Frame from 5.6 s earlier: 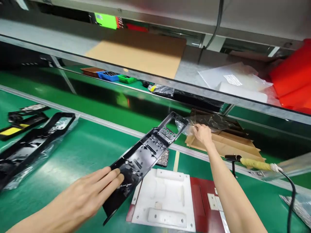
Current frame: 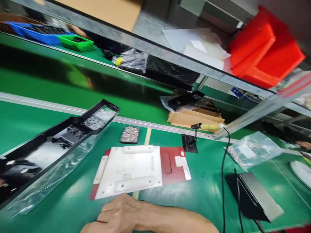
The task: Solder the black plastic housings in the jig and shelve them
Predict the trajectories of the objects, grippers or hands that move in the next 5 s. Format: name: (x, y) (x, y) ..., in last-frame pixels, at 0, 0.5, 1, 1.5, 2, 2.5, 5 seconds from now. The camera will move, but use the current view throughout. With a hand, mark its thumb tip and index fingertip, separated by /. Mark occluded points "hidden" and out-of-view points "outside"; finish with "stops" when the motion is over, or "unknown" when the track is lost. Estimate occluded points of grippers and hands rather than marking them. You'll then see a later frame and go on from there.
black plastic housing: hidden hidden (144, 166) (146, 163) (146, 162) (150, 164) (158, 161)
right hand: outside/(89, 230) outside/(110, 220) (143, 199)/(142, 183) (146, 193)/(143, 181) (153, 185)/(150, 174) (171, 170)/(168, 160) unknown

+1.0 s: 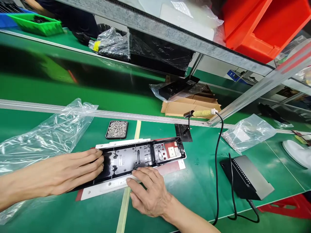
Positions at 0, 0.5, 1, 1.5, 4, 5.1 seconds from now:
black plastic housing: (129, 162) (131, 158) (130, 159) (132, 160) (140, 156) (134, 157)
yellow-handled soldering iron: (202, 113) (202, 113) (202, 113) (202, 113) hidden (164, 137)
left hand: (84, 176)/(106, 171) (91, 173)/(106, 168) (94, 169)/(108, 165) (91, 164)/(111, 157) (133, 155)/(135, 155) (133, 166)/(141, 160)
right hand: (132, 195)/(129, 180) (135, 189)/(130, 177) (143, 180)/(137, 170) (160, 162)/(156, 153) unknown

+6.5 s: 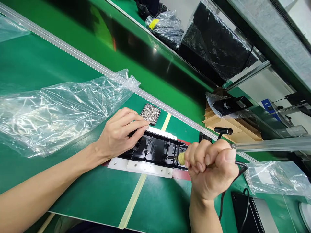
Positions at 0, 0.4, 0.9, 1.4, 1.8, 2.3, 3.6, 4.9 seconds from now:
black plastic housing: (155, 151) (157, 149) (157, 149) (157, 149) (157, 149) (157, 149) (162, 151) (162, 151)
left hand: (144, 126)/(150, 124) (144, 114)/(147, 110) (151, 116)/(150, 119) (157, 119)/(155, 123) (169, 143)/(165, 145) (169, 143)/(163, 145) (149, 119)/(154, 118) (152, 134)/(158, 134)
right hand: (229, 146)/(210, 166) (218, 147)/(204, 166) (222, 148)/(205, 164) (222, 149)/(206, 165) (221, 147)/(207, 165) (219, 147)/(207, 165) (217, 149)/(204, 165) (215, 148)/(205, 164)

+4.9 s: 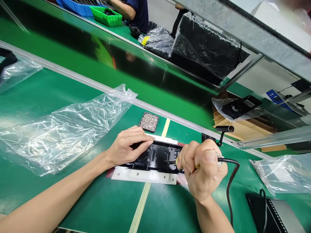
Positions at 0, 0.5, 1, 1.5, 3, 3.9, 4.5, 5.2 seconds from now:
black plastic housing: (158, 157) (157, 158) (159, 157) (164, 158) (165, 160) (154, 159) stops

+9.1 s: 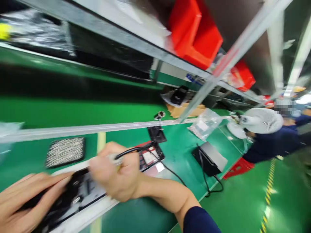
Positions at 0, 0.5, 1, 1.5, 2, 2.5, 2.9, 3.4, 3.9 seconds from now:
black plastic housing: hidden (93, 183) (84, 186) stops
yellow-handled soldering iron: (111, 165) (101, 171) (89, 176) (87, 178) (84, 180) (82, 181) (83, 181) stops
right hand: (83, 162)/(103, 163) (99, 154)/(106, 169) (95, 152)/(105, 170) (94, 152)/(104, 171) (92, 154)/(102, 172) (88, 154)/(101, 173) (91, 153)/(102, 172) stops

